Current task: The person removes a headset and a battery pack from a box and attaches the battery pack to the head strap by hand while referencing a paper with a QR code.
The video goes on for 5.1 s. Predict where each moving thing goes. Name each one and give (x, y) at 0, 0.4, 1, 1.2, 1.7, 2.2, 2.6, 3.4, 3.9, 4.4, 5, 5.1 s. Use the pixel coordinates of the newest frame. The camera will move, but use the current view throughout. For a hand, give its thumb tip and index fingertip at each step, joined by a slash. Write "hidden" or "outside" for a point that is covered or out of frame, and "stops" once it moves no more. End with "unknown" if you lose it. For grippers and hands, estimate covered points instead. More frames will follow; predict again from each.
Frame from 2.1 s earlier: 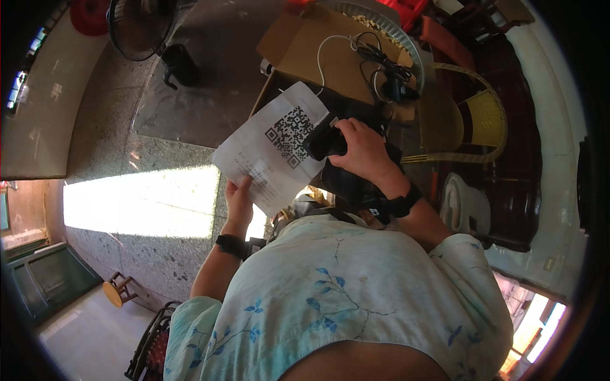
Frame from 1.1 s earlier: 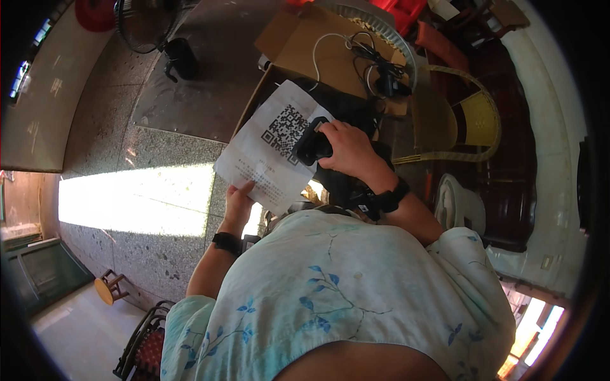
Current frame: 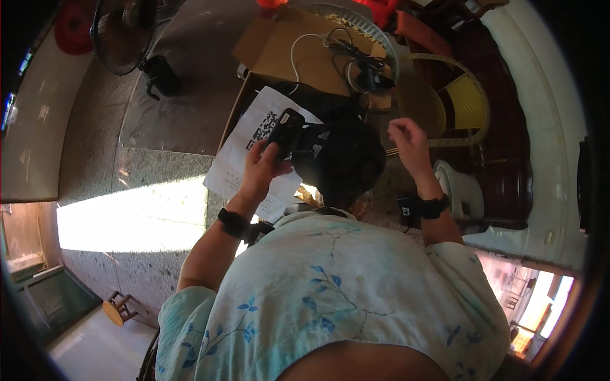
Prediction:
white paper with QR code: (252, 154) (252, 154) (252, 154) (252, 154) (252, 154) (270, 160) (270, 158) (233, 132) (251, 109) (263, 122) (258, 133) (258, 133)
black mesh cap headset with camera: (330, 154) (339, 137) (337, 114) (342, 131) (341, 129) (348, 125) (357, 130) (364, 96) (353, 119) (334, 130) (329, 134) (331, 136)
left hand: (274, 142)/(276, 139) (270, 138)/(281, 139) (263, 124)/(278, 126) (277, 136)/(287, 137) (276, 139)/(279, 138) (252, 150)/(231, 133) (245, 149)/(232, 140) (195, 107)/(199, 109) (217, 84)/(221, 86) (233, 91)/(237, 95) (227, 109)/(226, 116) (225, 110)/(223, 119)
right hand: (388, 127)/(390, 121) (353, 190)/(348, 185) (356, 143)/(341, 137) (338, 122)/(329, 118) (347, 120)/(323, 116) (345, 114)/(321, 119) (359, 118)/(333, 121) (379, 88)/(352, 79) (372, 118)/(347, 105) (352, 123)/(322, 110) (314, 131)/(307, 123) (330, 136)/(316, 126)

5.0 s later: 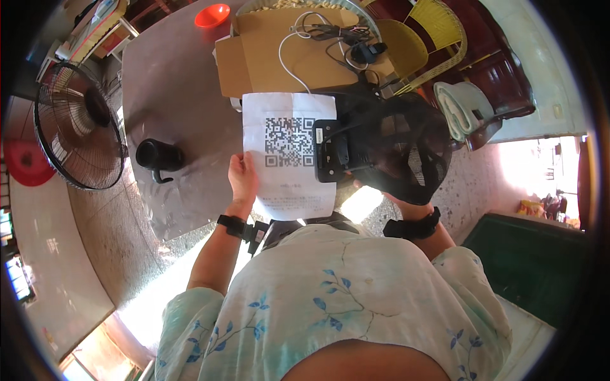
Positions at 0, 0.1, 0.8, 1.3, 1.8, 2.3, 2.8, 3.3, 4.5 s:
black mesh cap headset with camera: (391, 148) (394, 149) (389, 162) (385, 154) (386, 152) (376, 154) (369, 149) stops
left hand: (248, 151)/(249, 157) (247, 153)/(249, 161) (250, 156)/(253, 163) (248, 160)/(254, 169) (249, 159)/(255, 165) (248, 157)/(254, 163) (247, 157)/(253, 164) (247, 158)/(253, 165) (254, 160)/(245, 161)
right hand: (378, 152)/(361, 143) (395, 152)/(372, 143) (407, 163)/(371, 148) (407, 142)/(359, 137) (404, 141)/(359, 137) (375, 158)/(347, 142) (366, 143)/(335, 138) (376, 136)/(338, 133) (375, 143)/(341, 144)

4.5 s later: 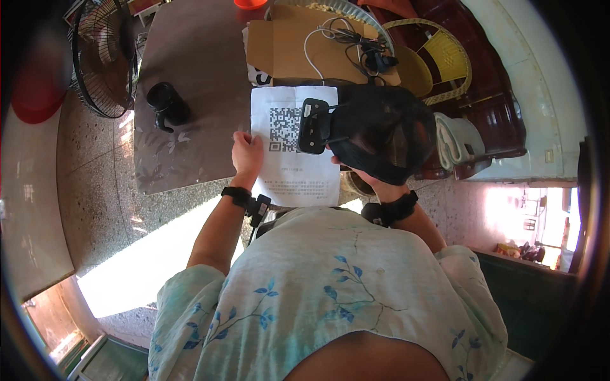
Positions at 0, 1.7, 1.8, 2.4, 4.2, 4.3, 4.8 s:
left hand: (256, 135)/(248, 135) (258, 131)/(261, 119) stops
right hand: (381, 123)/(350, 120) (366, 124)/(343, 123) (364, 123)/(342, 123) (354, 119)/(336, 118) (360, 132)/(339, 129) (362, 132)/(341, 129) (364, 127)/(346, 123)

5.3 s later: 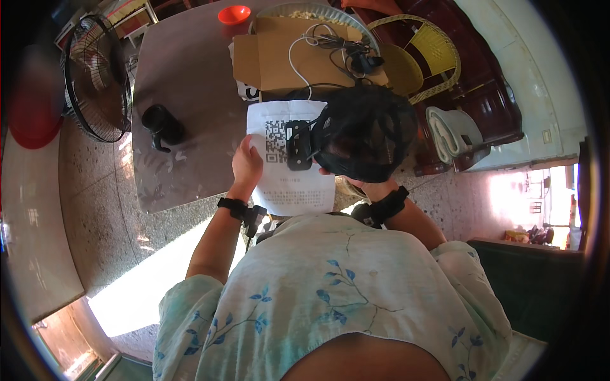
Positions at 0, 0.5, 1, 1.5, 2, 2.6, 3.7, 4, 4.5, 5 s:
black mesh cap headset with camera: (356, 134) (357, 133) (356, 134) (347, 135) (340, 135) (347, 143) (338, 142) (341, 143) (340, 141) (344, 146)
black mug with handle: (163, 125) (163, 125) (163, 125) (163, 125) (160, 126) (163, 90) (158, 79) stops
left hand: (253, 146)/(249, 134) (248, 148)/(245, 137) (251, 149)/(247, 137) (253, 151)/(250, 140) (167, 144)/(153, 144) (168, 97)/(168, 102) (214, 148)/(196, 134) (145, 252)/(139, 258) (267, 272)/(267, 267) (214, 281)/(216, 287)
right hand: (349, 132)/(331, 132) (346, 137)/(331, 135) (342, 142)/(329, 138) (338, 131)/(318, 136) (333, 133)/(314, 134) (332, 148)/(324, 140) (325, 147)/(317, 139) (340, 135)/(320, 134) (333, 135)/(314, 136) (337, 139)/(322, 139)

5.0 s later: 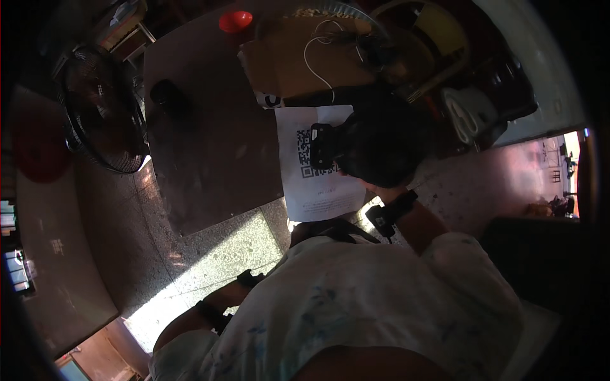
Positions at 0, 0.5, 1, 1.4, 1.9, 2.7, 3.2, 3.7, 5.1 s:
white paper with QR code: (318, 164) (315, 163) (315, 157) (316, 149) (319, 149) (321, 148) (301, 144) (258, 103) (288, 71)
black mesh cap headset with camera: (374, 145) (378, 133) (384, 141) (382, 136) (386, 134) (380, 140) (382, 133) (423, 103) (409, 90)
white cable: (307, 50) (307, 50) (307, 50) (307, 50) (307, 50) (307, 50) (307, 50) (307, 50) (316, 64)
left hand: (260, 293)/(262, 299) (282, 152)/(283, 154) (281, 135)/(284, 142) (285, 125)/(289, 132) (290, 125)/(293, 131) (290, 123)/(290, 132) (275, 111)/(271, 115) (243, 62)/(237, 68) (321, 73)/(323, 80)
right hand: (366, 140)/(351, 140) (368, 137)/(352, 136) (389, 148)/(371, 131) (395, 122)/(359, 116) (390, 124)/(366, 120) (374, 142)/(359, 125) (389, 128)/(363, 117) (451, 103)/(419, 81) (425, 94)/(407, 77)

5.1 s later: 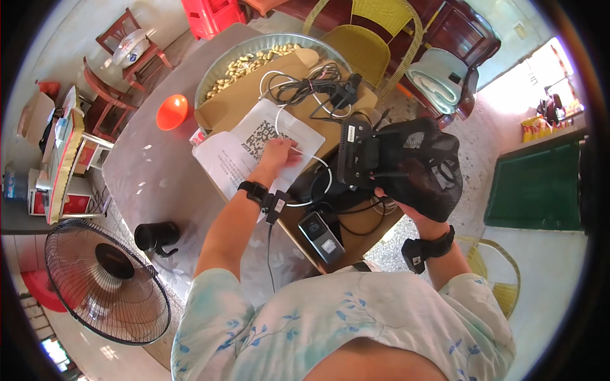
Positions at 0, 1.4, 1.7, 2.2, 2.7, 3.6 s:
white paper with QR code: (255, 150) (248, 161) (250, 161) stops
black mesh cap headset with camera: (408, 166) (333, 139) (330, 147) (336, 132) (323, 136) (320, 138)
white cable: (283, 136) (257, 96) stops
left hand: (291, 137)/(295, 143) (268, 176)/(250, 150) (269, 177)/(239, 149) (272, 177)/(230, 146) (253, 181)/(217, 148) (234, 171)/(210, 174)
right hand: (427, 167)/(400, 146) (319, 134)/(303, 136) (314, 142)/(299, 146) (319, 123)/(304, 127) (304, 130)/(290, 137) (293, 136)/(287, 138)

